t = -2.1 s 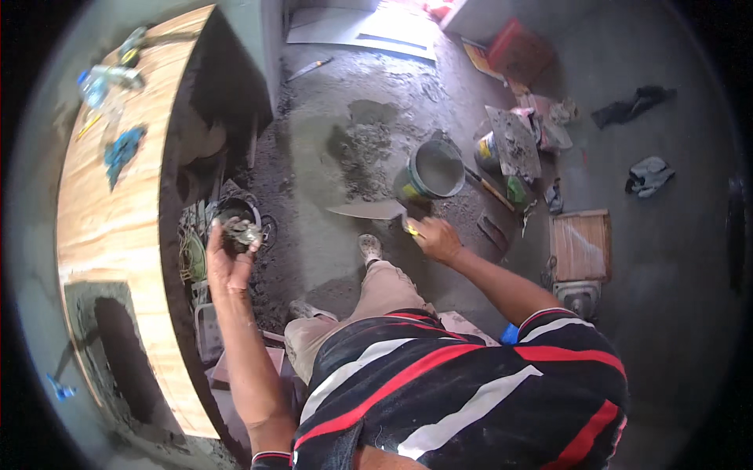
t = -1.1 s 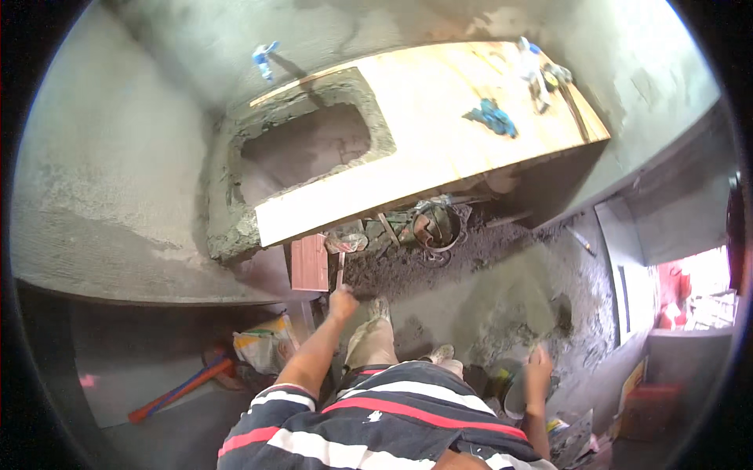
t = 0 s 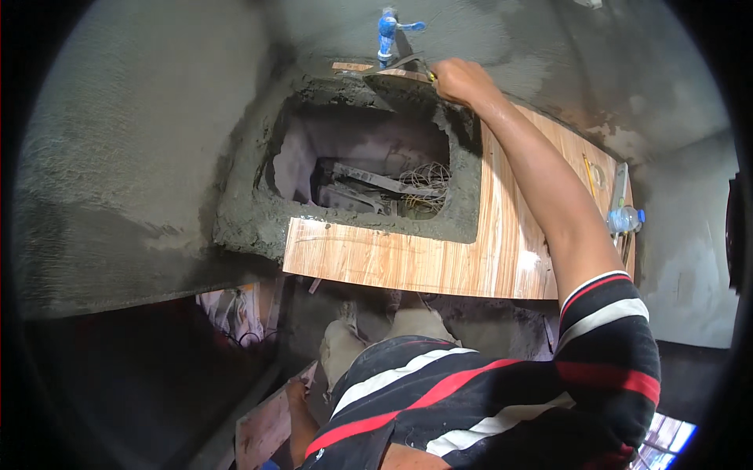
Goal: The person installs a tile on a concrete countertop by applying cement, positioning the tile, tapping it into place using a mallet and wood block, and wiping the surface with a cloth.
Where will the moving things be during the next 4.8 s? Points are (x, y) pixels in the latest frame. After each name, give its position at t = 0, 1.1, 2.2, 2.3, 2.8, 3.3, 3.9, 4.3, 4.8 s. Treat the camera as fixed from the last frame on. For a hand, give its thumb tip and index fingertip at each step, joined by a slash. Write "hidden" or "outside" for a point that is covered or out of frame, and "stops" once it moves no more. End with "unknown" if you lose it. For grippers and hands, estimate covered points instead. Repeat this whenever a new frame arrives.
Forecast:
pointed trowel with yellow handle: (402, 70) (400, 81) (485, 105) (491, 107) (514, 107) (489, 138) (461, 132) (457, 124) (452, 137)
left hand: (305, 379)/(303, 377) (305, 371)/(302, 369) (296, 353)/(291, 350) (296, 351)/(292, 347) (293, 343)/(289, 339) (290, 337)/(287, 335) (280, 356)/(277, 352) (284, 356)/(281, 352) (283, 350)/(280, 347)
right hand: (442, 81)/(438, 77) (436, 104)/(436, 101) (515, 133)/(514, 121) (520, 137)/(519, 124) (536, 143)/(538, 138) (491, 150)/(486, 157) (462, 138)/(456, 142) (459, 126)/(452, 130) (452, 148)/(446, 156)

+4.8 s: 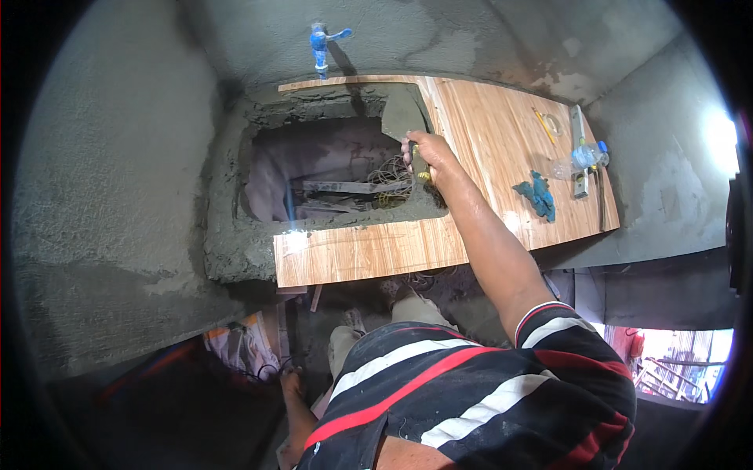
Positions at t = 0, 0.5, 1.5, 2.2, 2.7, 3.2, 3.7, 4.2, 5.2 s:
pointed trowel with yellow handle: (405, 123) (366, 132) (573, 177) (470, 414) (449, 429) outside outside outside outside
small cement-smeared scraper: hidden hidden (283, 326) hidden hidden hidden (426, 328) (389, 391) (381, 452)
left hand: (302, 366)/(298, 363) (303, 369)/(299, 367) (307, 346)/(303, 344) (309, 319)/(304, 311) (340, 338)/(335, 326) (383, 325)/(378, 325) (422, 350)/(417, 346) (389, 409)/(385, 398) (399, 436)/(404, 422)
right hand: (407, 133)/(404, 142) (374, 151)/(377, 160) (553, 235)/(549, 228) (447, 433)/(452, 434) (430, 451)/(435, 448) outside outside outside outside

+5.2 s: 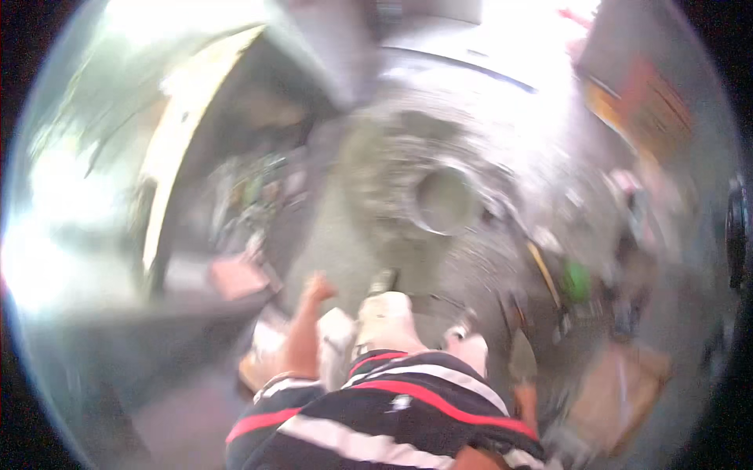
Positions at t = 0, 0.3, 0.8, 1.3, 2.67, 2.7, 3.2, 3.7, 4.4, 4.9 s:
pointed trowel with yellow handle: (522, 362) (536, 338) (548, 336) (570, 337) (637, 299) (643, 290) (624, 182) (616, 192) (622, 187) (636, 194)
rectangular plastering float: (515, 310) (515, 310) (515, 310) (515, 310) (500, 286) (501, 282) (524, 354) (539, 347) (560, 336) (590, 253)
small cement-smeared scraper: (341, 321) (372, 335) (385, 326) (466, 334) hidden hidden hidden hidden hidden hidden
left hand: (322, 292)/(313, 278) (376, 342)/(363, 331) (390, 325)/(383, 319) (478, 341)/(469, 335) (499, 289)/(497, 289) (497, 287)/(496, 286) (525, 357)/(525, 363) (563, 356)/(565, 363) (566, 336)/(559, 345) (597, 253)/(590, 253)
right hand: (508, 379)/(514, 374) (540, 363)/(545, 364) (554, 369)/(562, 365) (577, 362)/(578, 364) (631, 321)/(630, 323) (637, 309)/(636, 311) (625, 195)/(626, 197) (619, 197)/(619, 200) (626, 193)/(625, 198) (647, 208)/(645, 212)

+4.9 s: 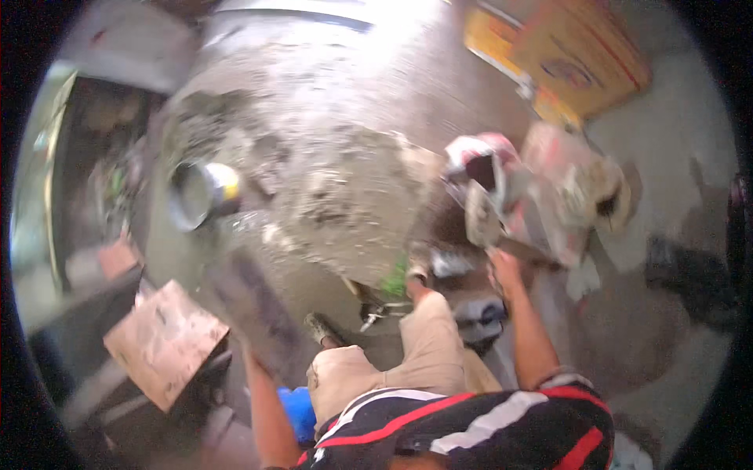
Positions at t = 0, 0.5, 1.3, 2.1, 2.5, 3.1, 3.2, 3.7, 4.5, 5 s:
pointed trowel with yellow handle: (482, 223) (245, 329) (88, 325) (81, 213) (69, 202) (42, 192) (42, 192) (37, 169) (44, 209) (46, 201)
rectangular plastering float: (259, 313) (219, 308) hidden hidden hidden hidden hidden hidden hidden hidden
left hand: (263, 319)/(274, 310) (214, 318)/(224, 302) unknown
right hand: (495, 253)/(491, 257) (276, 374)/(291, 376) (97, 327)/(91, 317) (87, 225)/(92, 224) (72, 212)/(77, 215) (46, 196)/(49, 192) (45, 194)/(48, 189) (40, 169)/(42, 162) (45, 199)/(46, 199) (46, 192)/(48, 191)

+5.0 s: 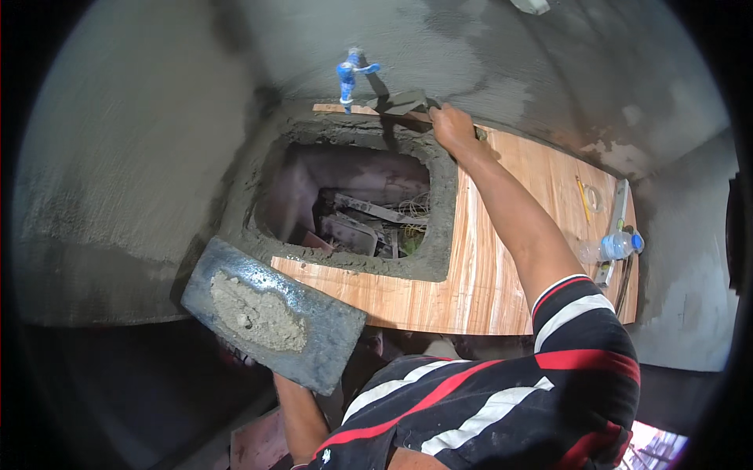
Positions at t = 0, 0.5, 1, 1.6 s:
pointed trowel with yellow handle: (406, 103) (497, 132) (528, 178) (520, 222)
right hand: (437, 117)/(437, 116) (525, 158)/(524, 148) (538, 208)/(538, 210) (528, 242)/(526, 249)

